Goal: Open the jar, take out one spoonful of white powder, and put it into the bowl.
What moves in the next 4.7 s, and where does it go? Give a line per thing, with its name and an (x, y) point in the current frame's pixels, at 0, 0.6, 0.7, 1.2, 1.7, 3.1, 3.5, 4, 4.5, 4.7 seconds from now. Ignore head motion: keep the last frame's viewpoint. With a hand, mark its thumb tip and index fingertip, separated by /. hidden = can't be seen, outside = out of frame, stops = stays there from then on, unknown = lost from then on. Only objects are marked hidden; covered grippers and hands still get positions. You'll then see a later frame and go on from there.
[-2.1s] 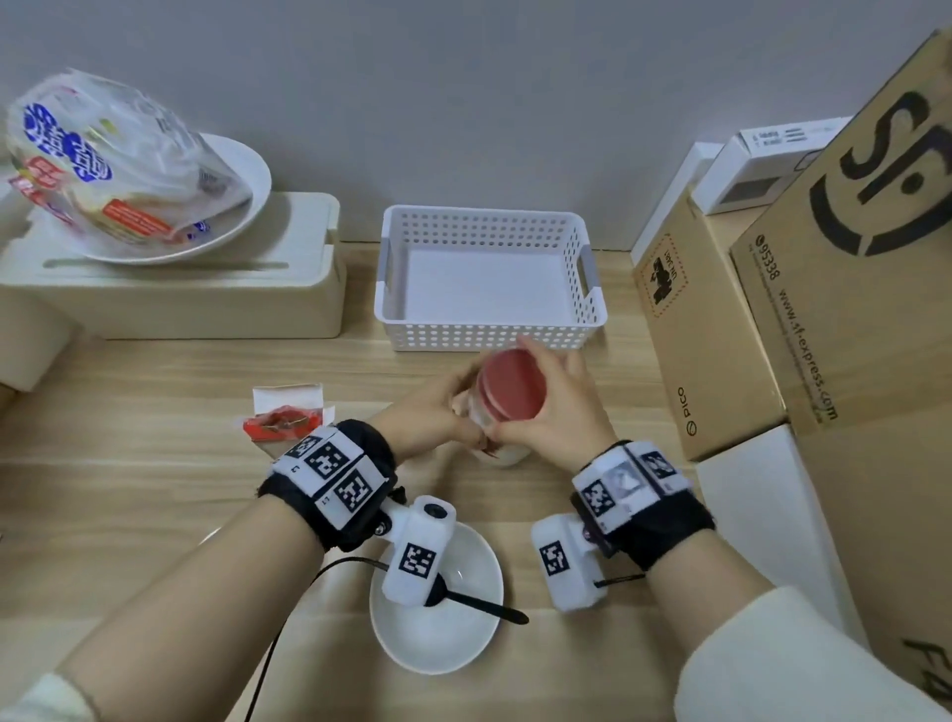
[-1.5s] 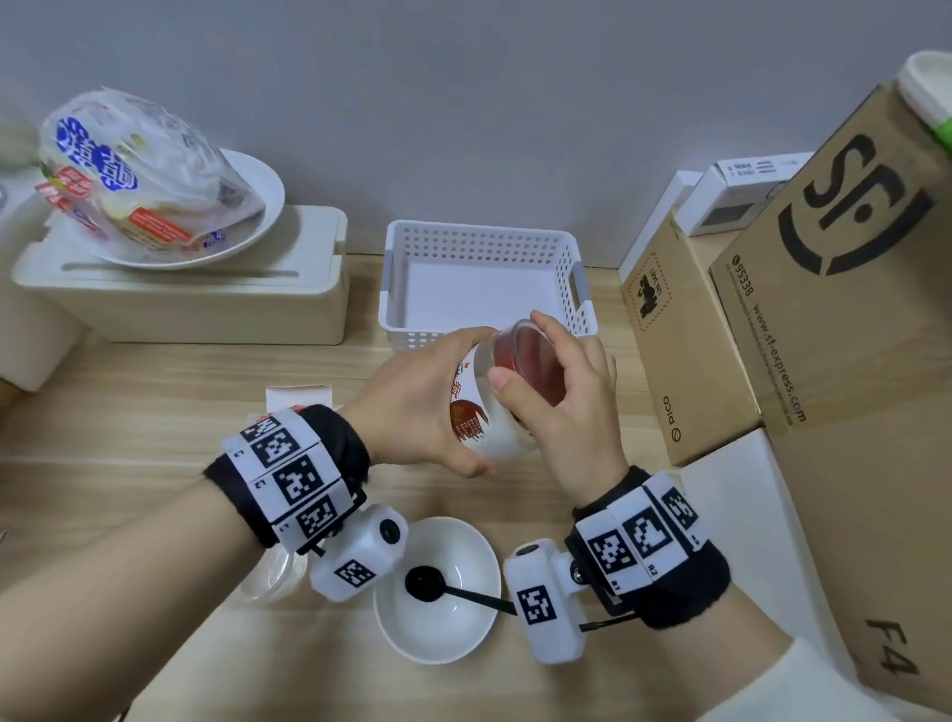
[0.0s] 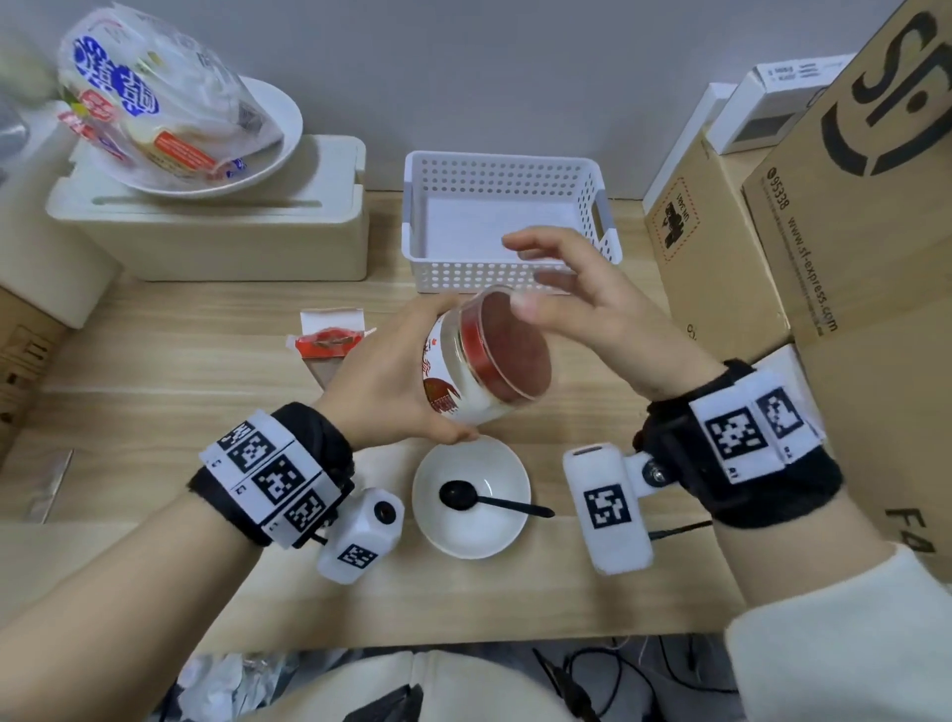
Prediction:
clear glass jar: (464, 366) (450, 400) (453, 391) (460, 386) (447, 419) (382, 416) (369, 434) (377, 447) (372, 451) (372, 455)
red jar lid: (507, 345) (501, 389) (509, 374) (508, 359) (520, 411) (548, 448) stops
black spoon: (492, 502) (492, 502) (492, 502) (492, 502) (492, 502) (483, 488) (476, 458) (431, 434) (417, 452) (427, 447)
left hand: (485, 437)/(473, 299) (468, 463)/(473, 340) (472, 457)/(473, 324) (486, 454)/(483, 313) (447, 487)/(483, 359) (409, 494)/(370, 361) (397, 512)/(355, 373) (395, 513)/(369, 371) (388, 508)/(371, 371) (387, 513)/(367, 370)
right hand: (504, 301)/(493, 239) (518, 431)/(430, 363) (478, 443)/(427, 316) (474, 414)/(461, 295) (535, 454)/(444, 380) (508, 491)/(516, 484) (472, 446)/(466, 455) (464, 415)/(459, 424) (422, 427)/(414, 440) (451, 399)/(436, 419)

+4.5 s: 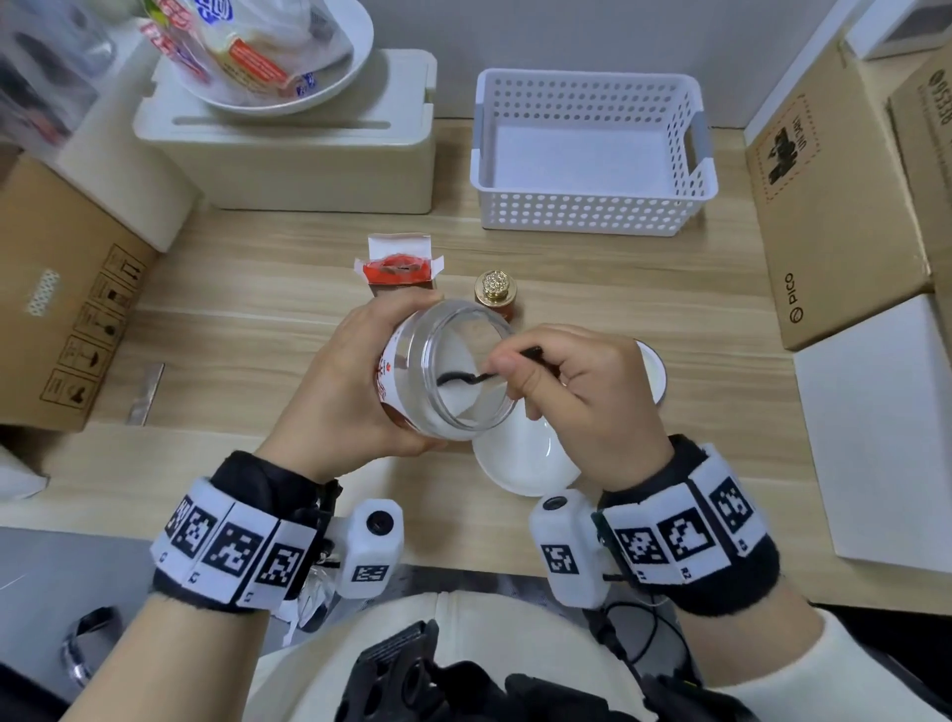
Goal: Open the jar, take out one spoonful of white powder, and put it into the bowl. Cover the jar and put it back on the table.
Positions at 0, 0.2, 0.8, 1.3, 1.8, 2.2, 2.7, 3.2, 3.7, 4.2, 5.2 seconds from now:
clear glass jar: (442, 372) (443, 375) (442, 377) (427, 371) (436, 353) (446, 330) (453, 319) (471, 315) (492, 325) (503, 305) (477, 352)
red jar lid: (649, 372) (649, 372) (649, 372) (649, 372) (649, 372) (649, 372) (632, 361) (650, 267) (559, 245) hidden hidden
black spoon: (491, 374) (502, 369) (521, 367) (591, 352) (583, 418) (612, 370) (544, 423) stops
left hand: (454, 433)/(443, 292) (452, 438)/(439, 290) (445, 444)/(441, 306) (433, 446)/(426, 305) (461, 431)/(421, 300) (472, 409)/(433, 264) (478, 396)/(439, 252) (492, 395)/(466, 254) (527, 409)/(511, 251) (525, 392)/(563, 225) (491, 436)/(538, 276)
right hand: (496, 349)/(485, 365) (527, 324)/(510, 344) (556, 321)/(543, 342) (656, 319)/(632, 337) (607, 414)/(595, 417) (651, 341)/(639, 353) (610, 393)/(649, 328) (604, 349)/(672, 221) (505, 344)/(507, 212) (514, 293)/(500, 138) (483, 358)/(453, 212)

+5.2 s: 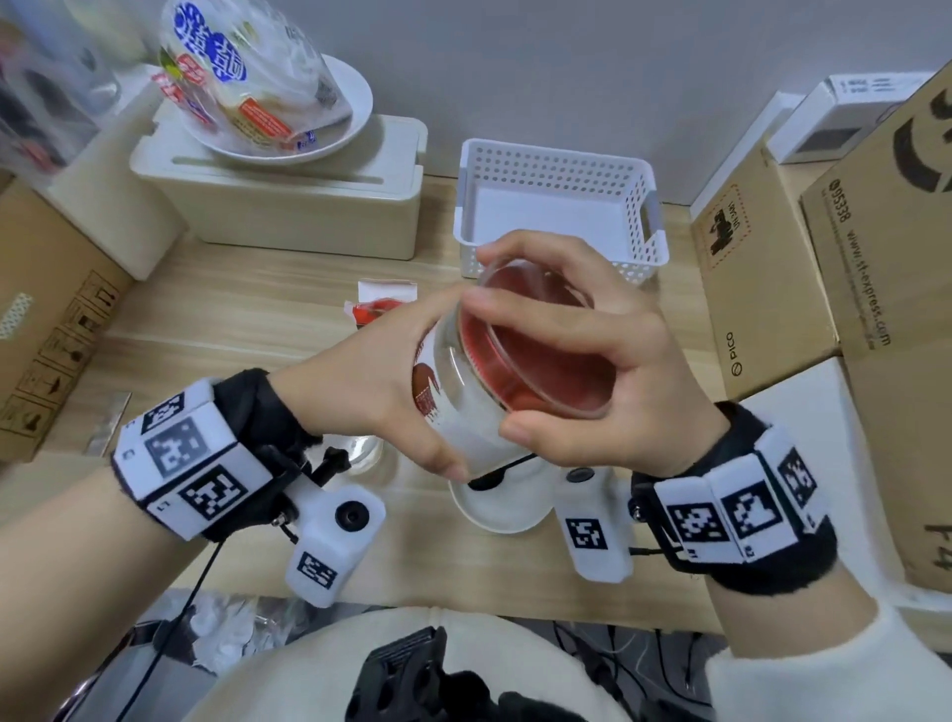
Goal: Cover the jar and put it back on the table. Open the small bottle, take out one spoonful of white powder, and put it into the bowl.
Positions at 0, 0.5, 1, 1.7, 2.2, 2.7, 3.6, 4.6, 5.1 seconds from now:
clear glass jar: (469, 395) (491, 341) (466, 352) (460, 361) (462, 354) (466, 355) (521, 307) (568, 358) hidden
red jar lid: (535, 344) (533, 290) (526, 334) (517, 342) (515, 336) (523, 338) (557, 269) (585, 325) (589, 331)
small red bottle: hidden hidden hidden hidden hidden hidden hidden (483, 349) (499, 317)
gold bottle cap: hidden hidden hidden hidden hidden hidden hidden (487, 335) (508, 301)
left hand: (481, 471)/(523, 330) (519, 436)/(507, 267) (497, 439)/(479, 273) (491, 455)/(473, 284) (492, 447)/(487, 284) (496, 441)/(487, 278) (548, 383)/(528, 235) (485, 353)/(487, 318) (535, 346)/(514, 263)
right hand: (482, 401)/(460, 277) (477, 304)/(488, 189) (493, 442)/(445, 262) (513, 459)/(474, 252) (505, 373)/(526, 211) (510, 450)/(487, 235) (519, 271)/(540, 196) (556, 367)/(574, 293) (487, 315)/(499, 279)

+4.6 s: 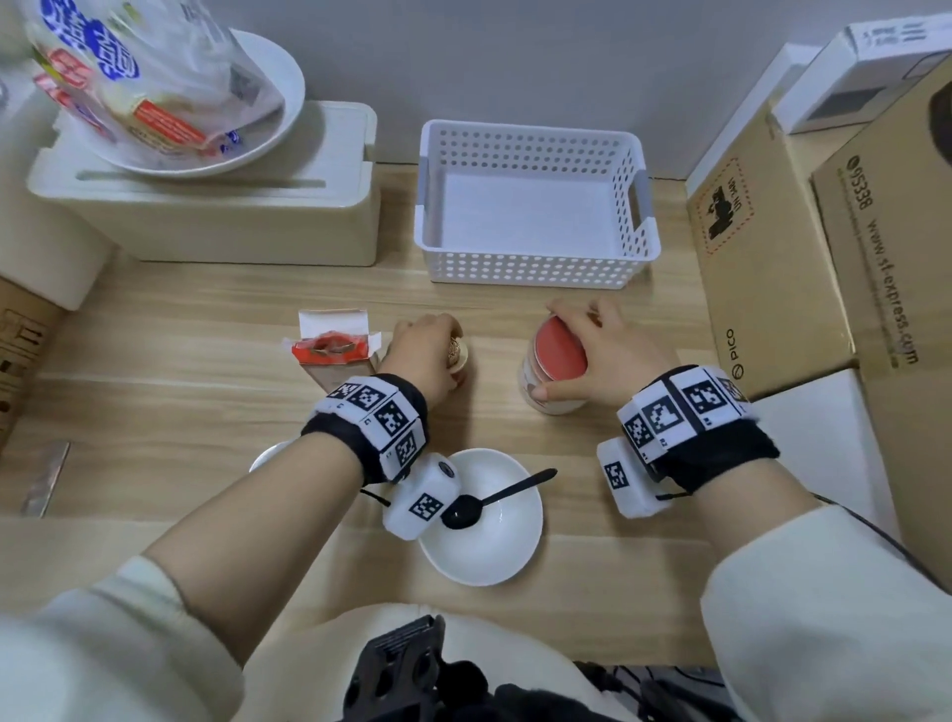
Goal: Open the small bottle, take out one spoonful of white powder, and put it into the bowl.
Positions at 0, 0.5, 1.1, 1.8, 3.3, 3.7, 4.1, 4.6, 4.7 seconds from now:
clear glass jar: (549, 374) hidden hidden (543, 417) stops
red jar lid: (562, 347) (560, 362) (554, 397) stops
black spoon: (497, 496) (497, 496) (497, 496) (497, 496) (515, 492) (510, 448) (458, 457) (491, 426) (500, 418)
small red bottle: (454, 368) (448, 368) (421, 447) (440, 447) (388, 453) (417, 453) stops
gold bottle cap: (457, 353) (457, 349) (442, 418) (575, 387) hidden (561, 529) stops
left hand: (456, 374)/(457, 332) (492, 403)/(464, 300) (474, 483)/(461, 412) (489, 492)/(473, 428) (440, 495)/(411, 426) (460, 501)/(445, 424) (459, 508)/(454, 428) stops
right hand: (532, 392)/(551, 302) (431, 370)/(446, 321) (406, 440)/(429, 408) (582, 372)/(581, 373) (515, 490)/(507, 485) (533, 419)/(531, 429) (453, 447)/(447, 450) (512, 395)/(506, 407) (530, 382)/(521, 402)

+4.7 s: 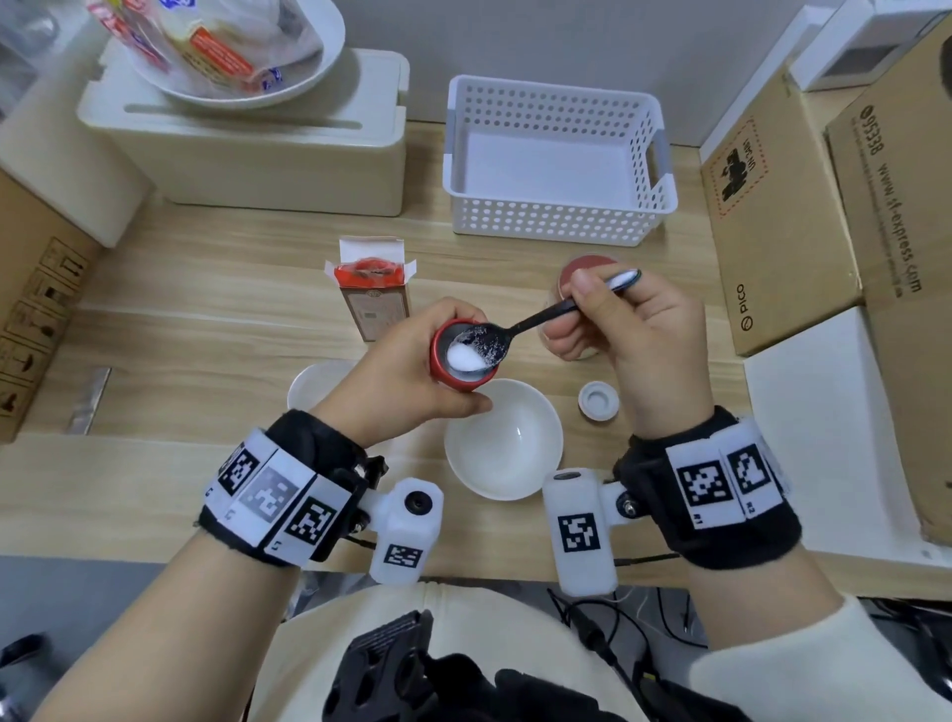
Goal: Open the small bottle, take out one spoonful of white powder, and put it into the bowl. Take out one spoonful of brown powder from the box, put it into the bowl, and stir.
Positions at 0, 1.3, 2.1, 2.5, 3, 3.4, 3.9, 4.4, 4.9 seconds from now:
black spoon: (538, 319) (525, 433) stops
small red bottle: (463, 356) (440, 358) (484, 349) (474, 362) (456, 354) (456, 349) (477, 311) (486, 328) (493, 325)
gold bottle cap: (598, 400) (600, 400) (572, 317) (494, 347) (469, 340) (469, 332) (495, 275) (490, 306) (497, 304)
open red and white spice box: (373, 287) (373, 287) (373, 287) (373, 287) (373, 287) (373, 287) (373, 287) (373, 287) (396, 269)
left hand: (495, 407)/(488, 336) (489, 397)/(460, 334) (524, 400)/(509, 331) (516, 410)/(500, 344) (481, 390)/(480, 338) (480, 379)/(476, 329) (462, 330)/(463, 250) (345, 321)/(359, 255) (392, 291)/(389, 264)
right hand: (571, 276)/(563, 295) (579, 419)/(613, 371) (563, 346)/(587, 305) (528, 350)/(482, 329) (460, 365)/(451, 319) (457, 365)/(450, 316) (486, 304)/(476, 262) (493, 316)/(480, 297) (551, 326)/(562, 322)

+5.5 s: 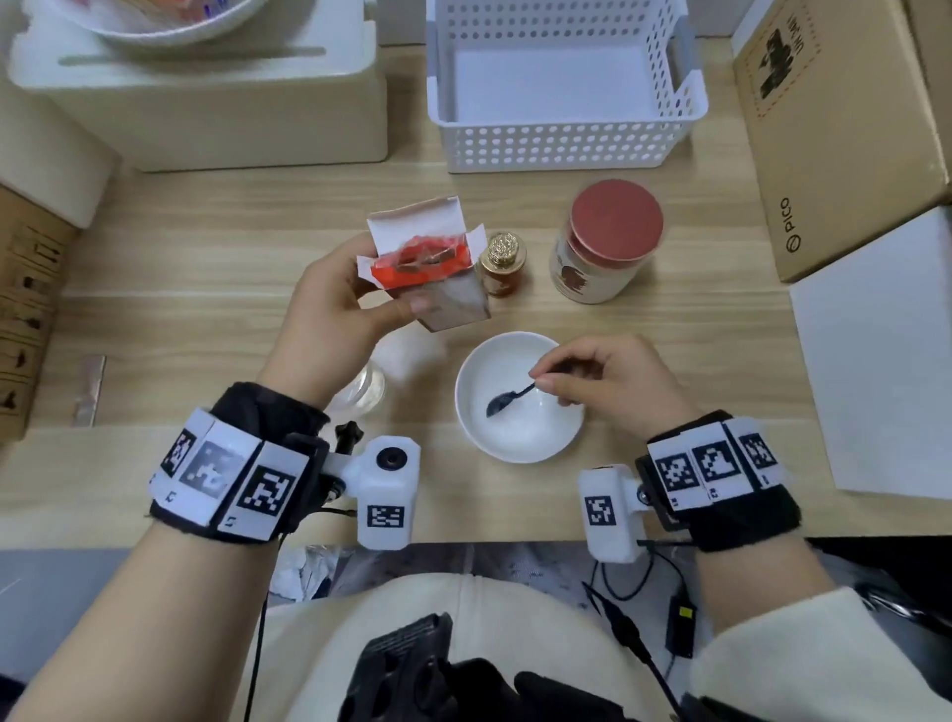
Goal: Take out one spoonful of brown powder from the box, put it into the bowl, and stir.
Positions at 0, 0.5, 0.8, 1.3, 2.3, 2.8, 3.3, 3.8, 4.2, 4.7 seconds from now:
black spoon: (530, 389) (569, 364) (570, 363) (608, 229) (525, 295) (549, 283) (528, 292) (553, 271) (565, 270) (582, 261)
open red and white spice box: (427, 266) (418, 291) (419, 296) (438, 291) (454, 292) (454, 288) (454, 285) (452, 293) (457, 291) (450, 295)
left hand: (430, 303)/(425, 254) (425, 326)/(416, 272) (426, 330)/(420, 268) (432, 328)/(432, 283) (448, 332)/(446, 286) (446, 333)/(446, 282) (443, 329)/(442, 279) (441, 330)/(440, 309) (453, 324)/(447, 302) (443, 326)/(443, 301)
right hand: (536, 384)/(531, 378) (601, 350)/(600, 347) (599, 345)/(600, 346) (678, 188)/(665, 189) (530, 282)/(529, 269) (590, 243)/(576, 245) (539, 275)/(537, 272) (609, 248)/(590, 248) (617, 244)/(602, 248) (643, 236)/(630, 241)

